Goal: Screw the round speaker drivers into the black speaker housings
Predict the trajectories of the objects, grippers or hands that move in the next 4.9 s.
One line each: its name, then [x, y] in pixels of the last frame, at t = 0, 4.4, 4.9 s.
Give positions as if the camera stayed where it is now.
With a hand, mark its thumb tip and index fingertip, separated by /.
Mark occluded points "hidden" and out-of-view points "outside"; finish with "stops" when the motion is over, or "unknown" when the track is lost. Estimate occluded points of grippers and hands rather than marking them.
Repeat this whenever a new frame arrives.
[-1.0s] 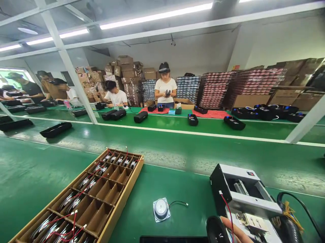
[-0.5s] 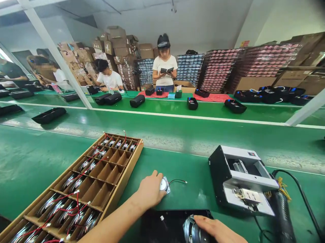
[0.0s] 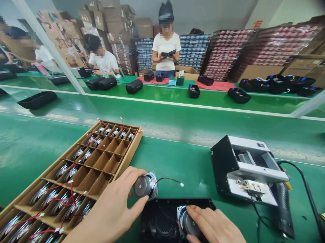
round silver speaker driver: [189, 223] [191, 213] [191, 213]

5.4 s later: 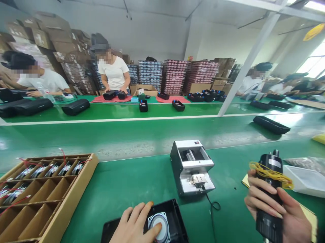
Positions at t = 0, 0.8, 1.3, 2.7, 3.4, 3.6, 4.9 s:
black speaker housing: [146, 227] [155, 229] [155, 233] [157, 236] [156, 237] [155, 237] [163, 236]
black electric screwdriver with yellow cord: [270, 196] [243, 164] [234, 161] [184, 172] [175, 187] [178, 190] [247, 184]
left hand: [152, 232]/[156, 220] [163, 237]/[168, 224] [151, 230]/[169, 226] outside/[173, 228] outside/[172, 227] outside/[172, 228] outside/[170, 231]
right hand: [273, 193]/[254, 172] [265, 175]/[219, 166] [251, 171]/[209, 155] [200, 180]/[178, 188] [192, 193]/[171, 199] [194, 196]/[175, 209] [257, 195]/[227, 159]

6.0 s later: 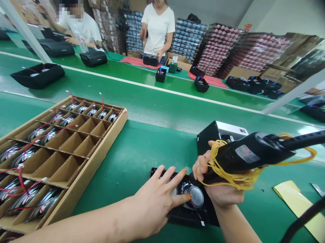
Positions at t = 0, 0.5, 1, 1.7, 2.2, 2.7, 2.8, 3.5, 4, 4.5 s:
black electric screwdriver with yellow cord: [235, 161] [230, 164] [219, 163] outside outside outside outside outside [240, 159] [225, 156]
left hand: [171, 220]/[193, 195] [171, 220]/[193, 194] [173, 223]/[196, 194] [166, 201]/[174, 184] [160, 194]/[175, 184] [163, 197]/[180, 187] [164, 197]/[180, 187] [166, 200]/[180, 188] [172, 201]/[181, 189] [171, 201]/[182, 188]
right hand: [248, 169]/[212, 146] [237, 173]/[201, 157] [233, 174]/[196, 153] outside outside outside/[298, 157] outside/[292, 156] unknown

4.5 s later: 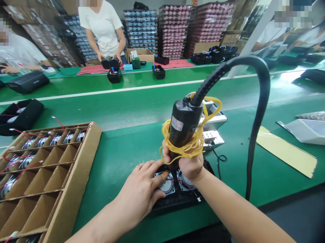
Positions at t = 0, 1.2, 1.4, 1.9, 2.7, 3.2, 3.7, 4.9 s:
black electric screwdriver with yellow cord: [181, 132] [167, 142] [206, 119] [287, 89] [262, 119] [172, 128] [160, 136] [150, 146]
left hand: [163, 191]/[170, 175] [163, 190]/[168, 179] [158, 191]/[169, 175] [151, 210]/[170, 182] [152, 217]/[170, 181] [160, 223]/[169, 179] [153, 228]/[167, 179] [155, 216]/[166, 179]
right hand: [189, 144]/[167, 147] [180, 149]/[159, 154] [228, 126]/[190, 124] [301, 95]/[248, 99] outside/[252, 89] [183, 137]/[155, 130] [166, 146]/[147, 139] [155, 160]/[136, 157]

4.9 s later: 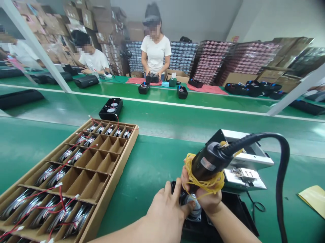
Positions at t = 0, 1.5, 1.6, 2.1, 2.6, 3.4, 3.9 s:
black speaker housing: [208, 216] [198, 201] [198, 201] [200, 202] stops
black electric screwdriver with yellow cord: [206, 167] outside outside outside outside [321, 218] [318, 221]
left hand: [182, 238]/[194, 202] [199, 204]/[210, 200] [198, 204]/[209, 199] [219, 238]/[210, 222] [204, 214]/[217, 209] [206, 232]/[214, 209] [206, 231]/[214, 209]
right hand: [215, 182]/[186, 171] outside/[310, 161] outside/[308, 161] outside outside/[318, 183] outside/[281, 188] outside/[279, 189]

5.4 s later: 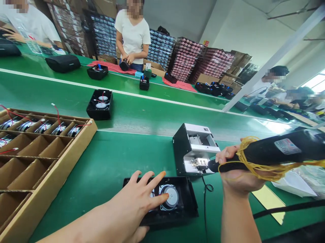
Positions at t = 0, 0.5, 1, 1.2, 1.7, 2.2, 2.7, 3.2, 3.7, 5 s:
black speaker housing: [160, 200] [160, 199] [158, 200] [158, 200] [157, 200] [157, 202] [157, 203] [158, 205] [160, 201] [166, 202]
black electric screwdriver with yellow cord: [262, 154] [271, 176] [228, 206] [216, 201] [207, 198] [208, 211] [214, 216] [207, 222] [235, 200] [314, 183]
left hand: [138, 231]/[169, 197] [147, 231]/[168, 197] [147, 231]/[168, 196] [148, 231]/[167, 196] [147, 231]/[167, 195] [149, 230]/[167, 197] [150, 232]/[167, 200] [148, 236]/[167, 199] [139, 239]/[158, 185] [151, 232]/[162, 190]
right hand: [272, 166]/[232, 152] [306, 200]/[258, 150] [242, 210]/[211, 178] [218, 201]/[194, 174] [220, 219]/[187, 177] [196, 196]/[177, 199] [192, 193]/[179, 218] [189, 203]/[176, 227] [264, 211]/[227, 169] outside/[281, 152]

